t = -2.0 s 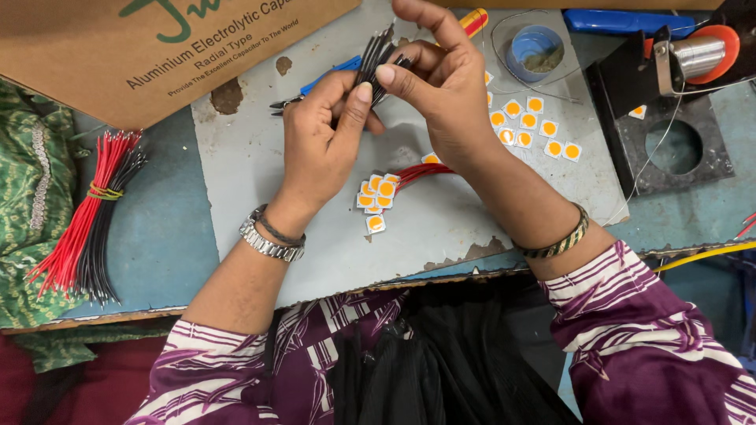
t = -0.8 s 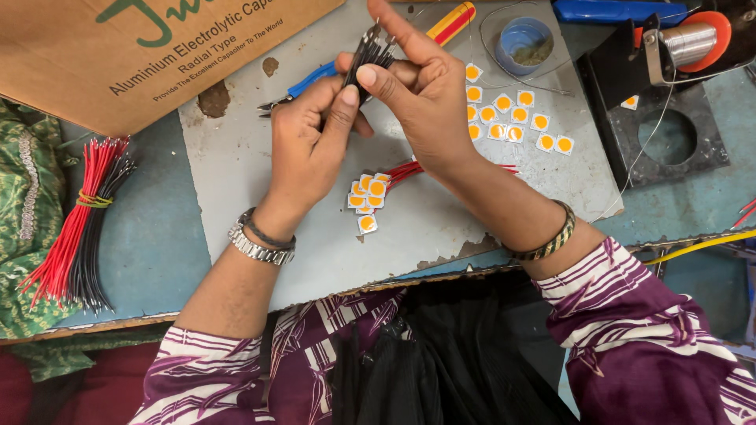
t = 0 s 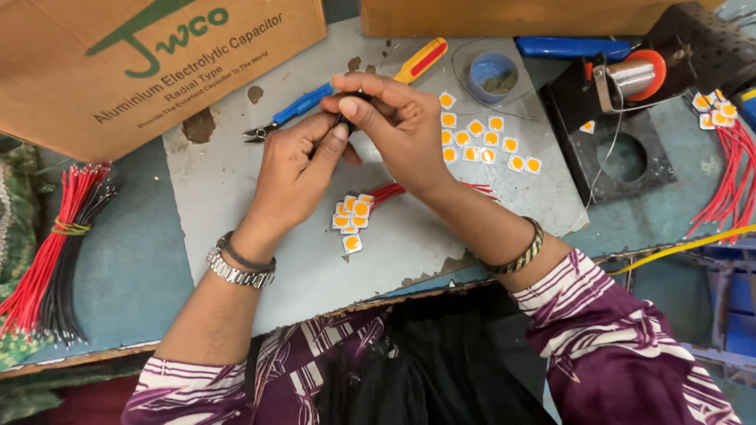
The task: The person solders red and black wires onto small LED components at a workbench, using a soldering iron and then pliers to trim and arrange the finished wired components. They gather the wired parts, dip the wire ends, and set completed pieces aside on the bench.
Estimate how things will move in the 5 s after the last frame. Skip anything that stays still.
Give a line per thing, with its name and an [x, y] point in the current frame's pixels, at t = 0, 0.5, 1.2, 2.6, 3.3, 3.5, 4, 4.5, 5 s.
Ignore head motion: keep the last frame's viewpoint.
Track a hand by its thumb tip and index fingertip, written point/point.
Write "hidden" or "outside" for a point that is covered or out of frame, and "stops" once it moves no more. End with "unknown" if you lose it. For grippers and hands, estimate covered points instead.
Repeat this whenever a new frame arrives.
bunch of short black wires: [345, 116] [356, 106] [320, 84] [281, 91] [284, 93] [286, 92] [281, 92] stops
blue-handled cutting pliers: [289, 113] [289, 113] [289, 113] [366, 99] [351, 118] stops
left hand: [345, 128]/[354, 131] [353, 121]/[356, 131] [314, 95]/[315, 113] [309, 85]/[296, 106] [313, 85]/[309, 115] [316, 84]/[310, 113] [311, 84]/[317, 98] [308, 88]/[311, 105] [307, 90]/[312, 99]
right hand: [349, 104]/[338, 76] [358, 96]/[348, 56] [357, 98]/[335, 64] [379, 107]/[350, 81] [352, 141]/[334, 114] [350, 142]/[337, 117] [346, 141]/[336, 123] [345, 138]/[338, 128] [345, 153]/[334, 126]

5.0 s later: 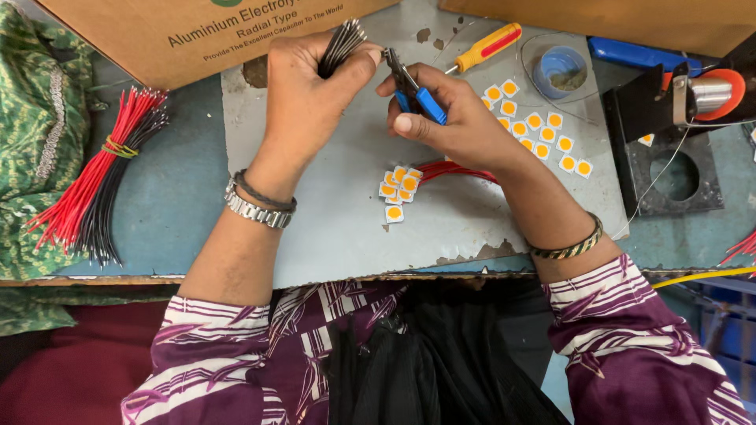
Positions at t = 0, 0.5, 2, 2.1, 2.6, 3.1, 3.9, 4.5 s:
bunch of short black wires: [338, 51] [333, 52] [358, 55] [359, 55] [358, 53] [350, 54] [362, 44] [359, 46]
blue-handled cutting pliers: [411, 91] [412, 93] [434, 83] [434, 82] [431, 85] [427, 86] [431, 78] [431, 80]
left hand: [367, 54]/[369, 64] [364, 55]/[368, 66] [388, 51]/[389, 54] [388, 52]/[388, 56] [385, 52]/[388, 55] [374, 55]/[383, 53] [378, 44]/[386, 22] [376, 46]/[374, 54]
right hand: [394, 125]/[384, 97] [390, 119]/[391, 106] [417, 122]/[410, 84] [417, 123]/[412, 87] [411, 125]/[411, 90] [404, 116]/[407, 95] [414, 113]/[407, 83] [413, 114]/[406, 84]

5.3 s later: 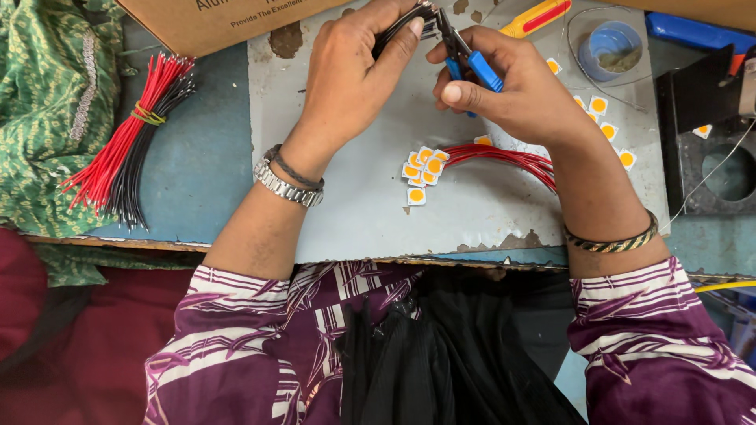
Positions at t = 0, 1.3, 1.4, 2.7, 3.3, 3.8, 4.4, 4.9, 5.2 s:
bunch of short black wires: [396, 32] [408, 14] [407, 13] [397, 38] [404, 54] [401, 44] [393, 35] stops
blue-handled cutting pliers: [463, 61] [474, 52] [473, 52] [462, 60] [497, 36] [518, 33] [475, 63] stops
left hand: [415, 27]/[420, 10] [409, 13]/outside [408, 13]/outside [415, 35]/[422, 18] [428, 50]/[434, 39] [421, 36]/[429, 21] [425, 21]/[417, 38] [425, 29]/[423, 29] [426, 29]/[426, 30]
right hand: [444, 93]/[438, 60] [452, 86]/[448, 63] [452, 87]/[448, 63] [446, 94]/[444, 57] [481, 70]/[471, 26] [482, 67]/[487, 16] [449, 95]/[444, 58] [450, 96]/[450, 58] [451, 95]/[454, 61]

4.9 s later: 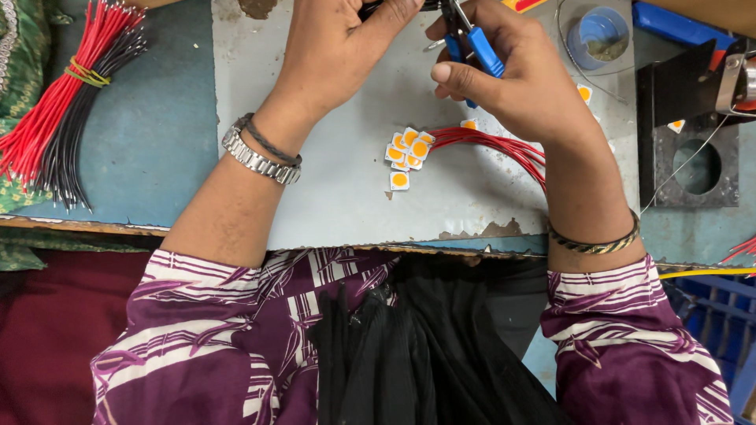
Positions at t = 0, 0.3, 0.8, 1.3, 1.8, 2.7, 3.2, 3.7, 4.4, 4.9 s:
bunch of short black wires: [376, 8] [375, 8] [375, 1] outside outside outside outside stops
blue-handled cutting pliers: [467, 40] [466, 39] [450, 41] [485, 12] [445, 38] [450, 36] [453, 32] [456, 40] [459, 40] [452, 45]
left hand: outside outside/[413, 0] outside outside outside outside outside outside outside outside
right hand: [435, 75]/[436, 34] [436, 75]/[440, 38] [417, 67]/[429, 52] [461, 17]/[457, 2] [420, 70]/[416, 38] [423, 69]/[421, 35] [427, 65]/[423, 30] [432, 81]/[427, 38] [429, 79]/[427, 44] [429, 85]/[423, 46]

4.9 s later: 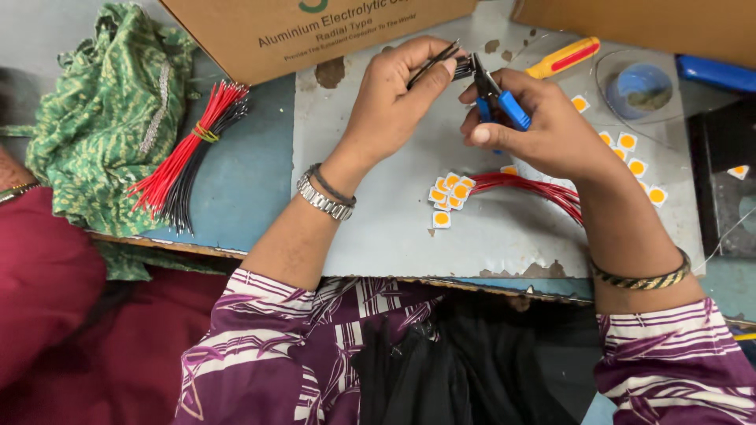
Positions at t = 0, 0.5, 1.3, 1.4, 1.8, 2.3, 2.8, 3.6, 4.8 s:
right hand: [473, 135]/[468, 102] [460, 142]/[461, 100] [453, 143]/[457, 105] [457, 140]/[460, 105] [458, 141]/[462, 103] [457, 140]/[464, 105] [455, 131]/[465, 111] [460, 130]/[459, 102] [475, 116]/[476, 92]

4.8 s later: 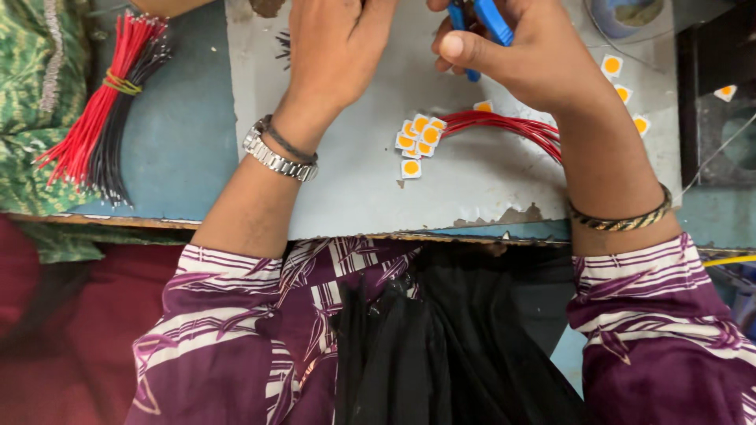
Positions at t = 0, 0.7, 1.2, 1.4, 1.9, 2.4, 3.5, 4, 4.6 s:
bunch of short black wires: hidden [281, 25] outside outside outside outside hidden hidden [413, 18]
blue-handled cutting pliers: [476, 18] [470, 13] [471, 12] [471, 13] [486, 9] outside [495, 7] [455, 9] hidden
right hand: [445, 45]/[446, 15] [446, 58]/[439, 18] [447, 59]/[440, 20] [446, 60]/[440, 21] [449, 44]/[457, 15] [459, 23]/[464, 0] outside [441, 26]/outside outside

